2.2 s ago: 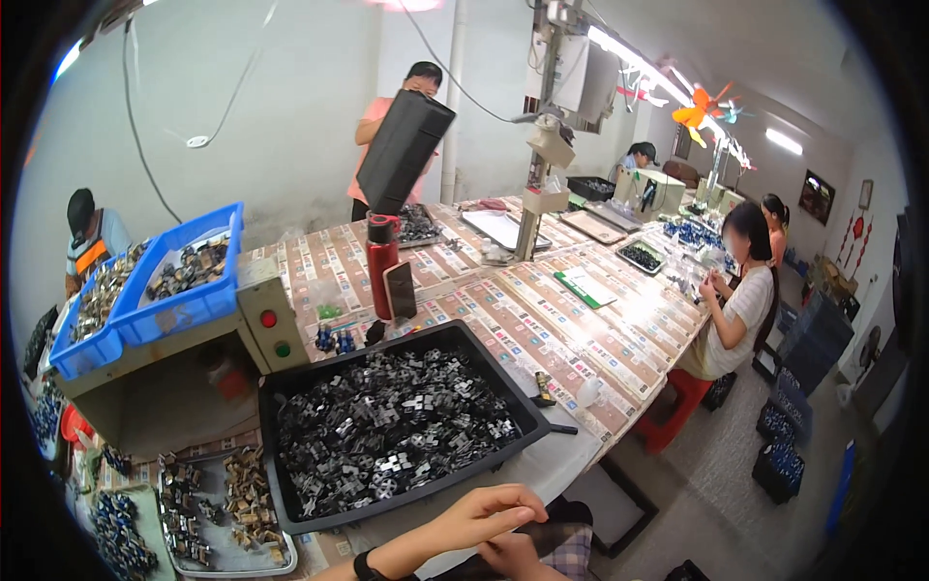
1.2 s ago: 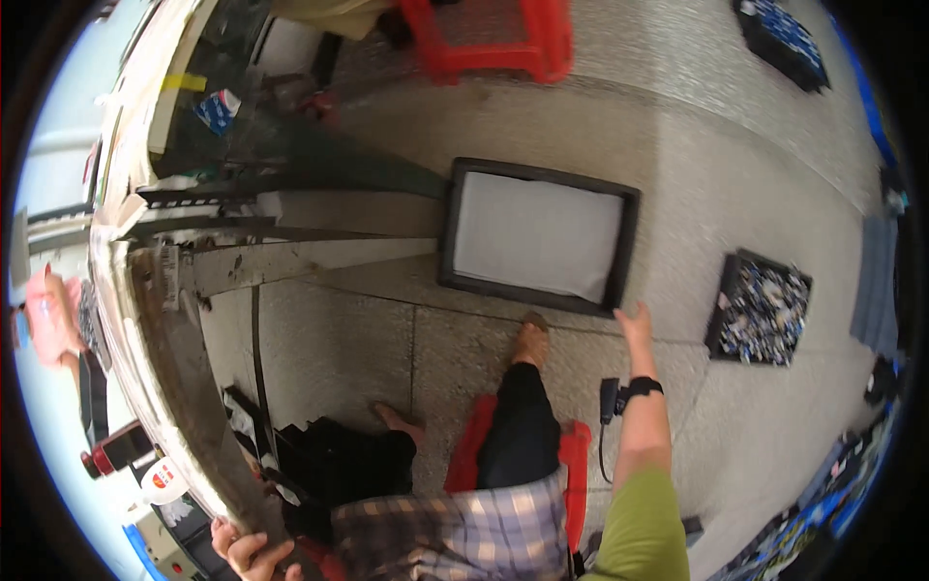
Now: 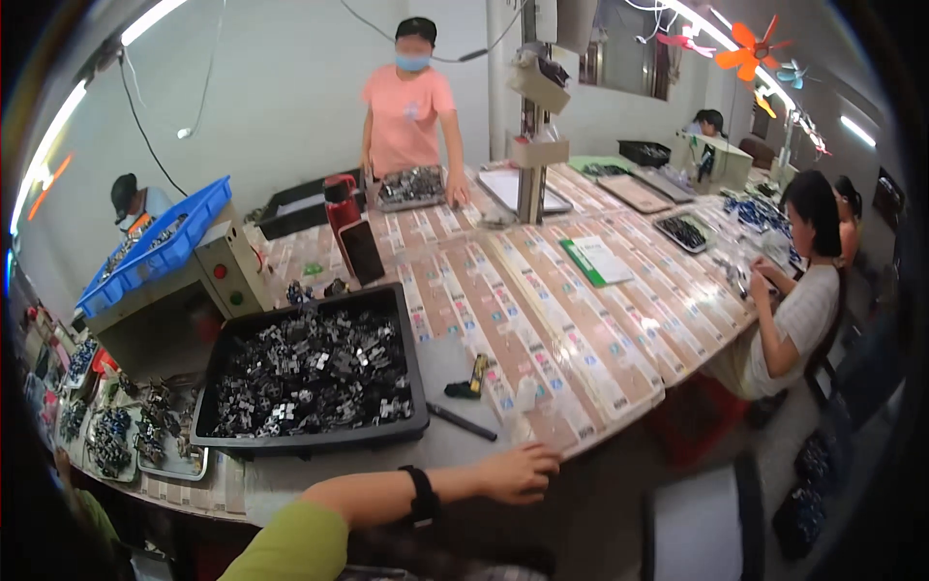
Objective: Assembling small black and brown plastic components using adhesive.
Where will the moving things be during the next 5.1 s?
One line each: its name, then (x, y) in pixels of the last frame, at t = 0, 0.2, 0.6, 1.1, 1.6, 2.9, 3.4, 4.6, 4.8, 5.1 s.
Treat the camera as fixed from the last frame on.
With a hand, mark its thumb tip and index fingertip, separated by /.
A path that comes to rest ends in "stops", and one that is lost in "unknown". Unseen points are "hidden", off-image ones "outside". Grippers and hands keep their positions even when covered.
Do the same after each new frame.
black plastic bin with white liner: (703, 526) (762, 483) (683, 344) (478, 373) hidden (129, 400) stops
first handful of black and brown assembled parts: (151, 430) (151, 430) (151, 430) (151, 430) (151, 430) (165, 435) (164, 441) (90, 367) (91, 299) (428, 239)
left hand: (539, 497)/(538, 488) (523, 505)/(525, 496) (379, 540)/(384, 535) (211, 483)/(213, 477) (135, 446)/(143, 445) (149, 426)/(162, 450) (147, 430)/(153, 432) (87, 390)/(87, 376) (86, 335)/(89, 304) (343, 242)/(359, 201)
right hand: (674, 575)/(674, 575) outside (722, 456)/(723, 460) (331, 475)/(390, 453) (77, 359)/(102, 327) (148, 422)/(158, 418) (145, 425)/(153, 418) (81, 366)/(76, 356) (87, 304)/(85, 295) (368, 184)/(368, 155)

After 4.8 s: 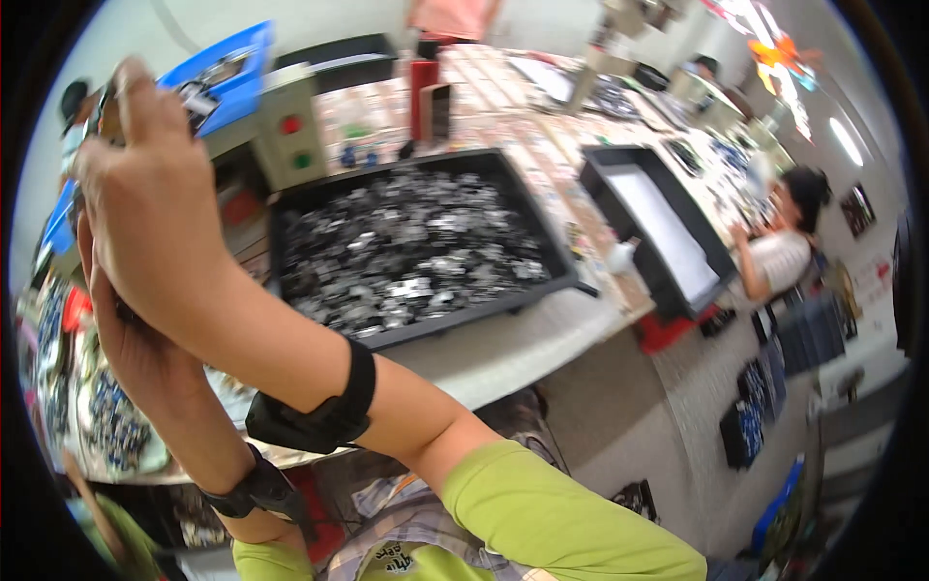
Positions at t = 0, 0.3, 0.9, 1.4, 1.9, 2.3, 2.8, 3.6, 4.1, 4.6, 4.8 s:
black plastic bin with white liner: (656, 229) (656, 229) (656, 229) (665, 234) (645, 208) stops
first handful of black and brown assembled parts: (110, 182) (687, 153) (679, 262) (666, 236) stops
second handful of black and brown assembled parts: (167, 339) (167, 339) (167, 339) (167, 339) (167, 339) (172, 345) (179, 340) (174, 348) (171, 351) (183, 357) (183, 360)
left hand: (100, 267)/(99, 198) (695, 150)/(673, 112) (673, 228)/(667, 228) (624, 184)/(629, 179) (130, 382)/(133, 371) (226, 357)/(186, 330) (212, 351)/(198, 345) (218, 370)/(199, 361) (214, 372)/(193, 363) (212, 372)/(199, 368) (210, 372)/(197, 370)
right hand: (106, 192)/(101, 174) (708, 118)/(717, 103) (691, 230)/(680, 228) (695, 293)/(697, 297) (692, 246)/(691, 227) (225, 202)/(206, 147) (186, 325)/(180, 295) (188, 288)/(186, 286) (175, 338)/(175, 321) (176, 344)/(177, 330) (178, 348)/(178, 333)

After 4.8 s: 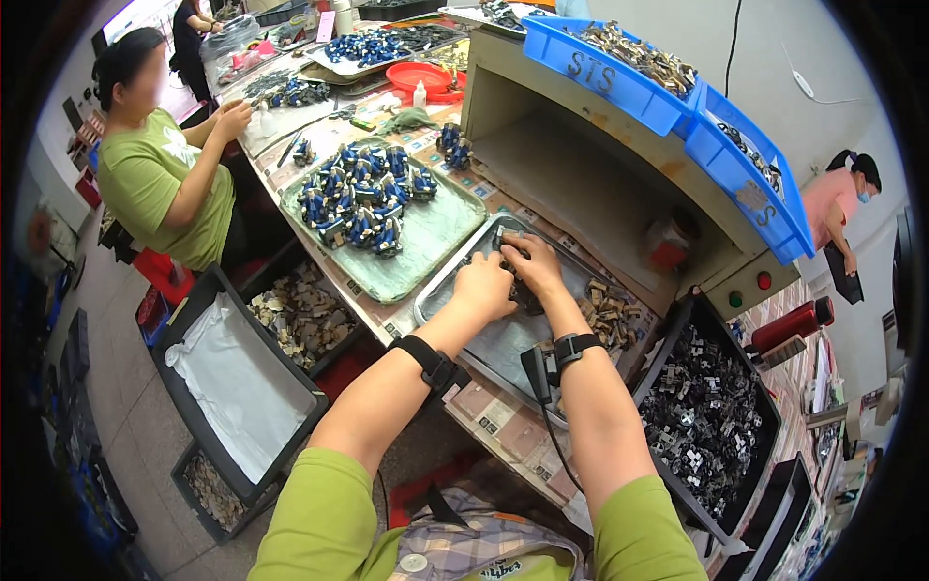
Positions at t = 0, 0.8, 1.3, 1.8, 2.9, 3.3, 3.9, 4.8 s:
second handful of black and brown assembled parts: (511, 273) (501, 289) (510, 276) (606, 195) (752, 556) stops
small black assembled part: (661, 456) (661, 456) (661, 456) (661, 456) (661, 456) (661, 456) (525, 379) hidden
left hand: (511, 306)/(499, 286) (496, 319)/(493, 299) (505, 312)/(500, 292) (576, 252)/(583, 222) (737, 571)/(750, 558) outside (497, 340)/(495, 309) outside
right hand: (504, 250)/(510, 238) (518, 259)/(518, 259) (525, 259)/(527, 263) (645, 184)/(638, 184) (757, 553)/(753, 549) unknown

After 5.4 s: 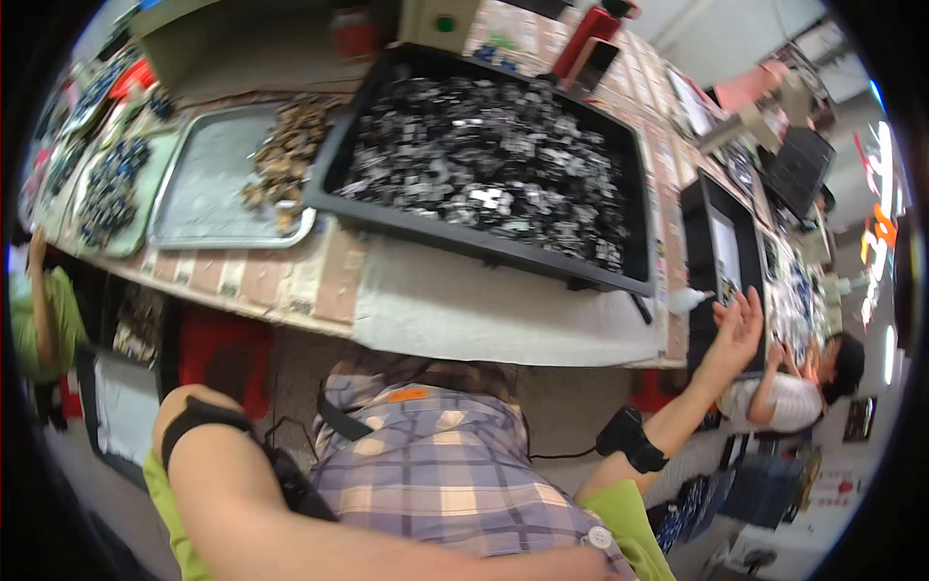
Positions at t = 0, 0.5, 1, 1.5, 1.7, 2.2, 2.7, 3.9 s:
small white glue bottle: (687, 301) (687, 301) (671, 282) (683, 269) (683, 269) (683, 269) (672, 271) (670, 274)
dark green rag: (648, 255) (648, 255) (648, 255) (648, 255) (638, 258) (711, 277) (705, 275) (707, 260)
left hand: outside (681, 545)/(690, 539) (258, 220)/(278, 194) (246, 190)/(261, 172) (281, 180)/(301, 163) (693, 321)/(701, 302) (670, 284)/(670, 253) (667, 284)/(667, 264)
right hand: (735, 299)/(749, 283) (692, 315)/(703, 313) (656, 281)/(667, 283) (646, 267)/(649, 261) (625, 268)/(626, 259) (709, 284)/(708, 283) (702, 279)/(702, 276) (693, 265)/(697, 269)

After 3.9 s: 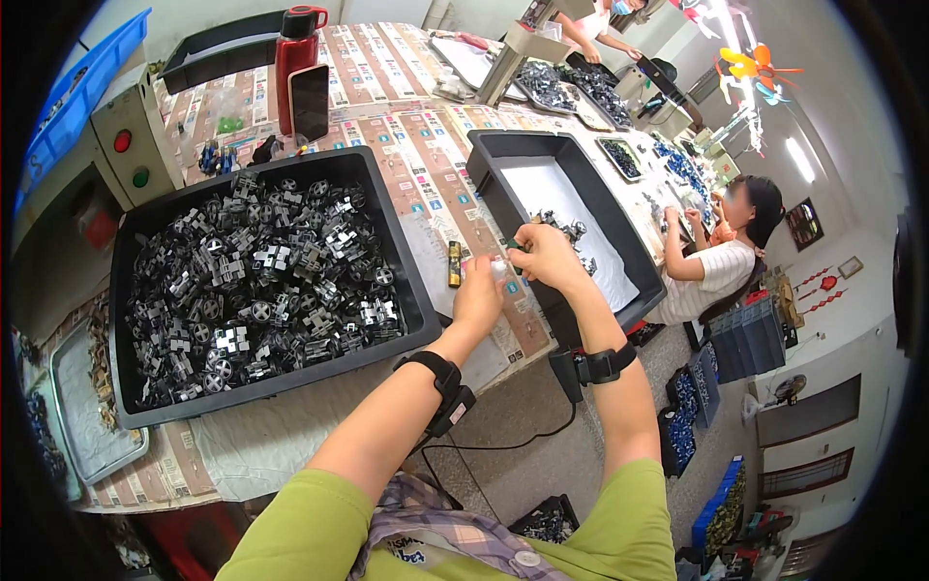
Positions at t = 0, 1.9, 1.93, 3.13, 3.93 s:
small white glue bottle: (496, 270) (434, 239) stops
dark green rag: (518, 247) (429, 269) stops
black and gold lighter: (454, 263) (454, 263) (454, 264) (461, 224) (458, 222)
left hand: (500, 282)/(490, 260) (389, 377)/(407, 385) (391, 377)/(408, 386) unknown
right hand: (512, 254)/(521, 252) (451, 248)/(467, 237) (452, 248)/(470, 241) (450, 215)/(465, 225) (451, 218)/(465, 226)

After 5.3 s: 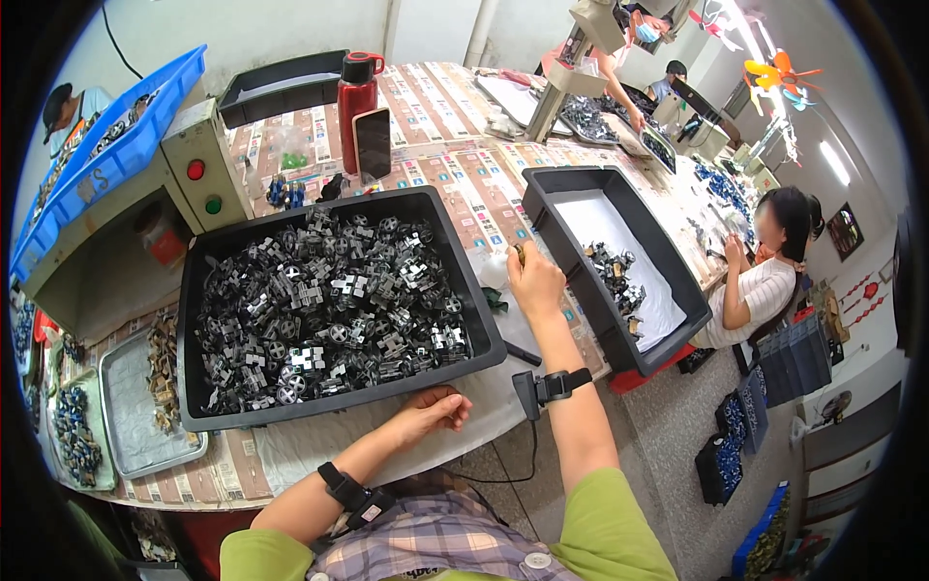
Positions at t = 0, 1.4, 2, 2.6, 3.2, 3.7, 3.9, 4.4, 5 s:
black and gold lighter: (520, 254) hidden hidden hidden hidden hidden hidden (494, 333) (494, 333)
small brown plastic piece: hidden hidden hidden (184, 341) (146, 357) hidden hidden hidden hidden
left hand: (455, 398)/(468, 408) (439, 409)/(457, 414) (144, 348)/(150, 341) (188, 358)/(186, 352) (139, 364)/(145, 361) (166, 400)/(160, 396) (99, 415)/(98, 410) (325, 526)/(335, 516) (324, 533)/(333, 508)
right hand: (511, 252)/(524, 258) (511, 292)/(514, 272) (495, 288)/(496, 281) (509, 290)/(507, 288) unknown

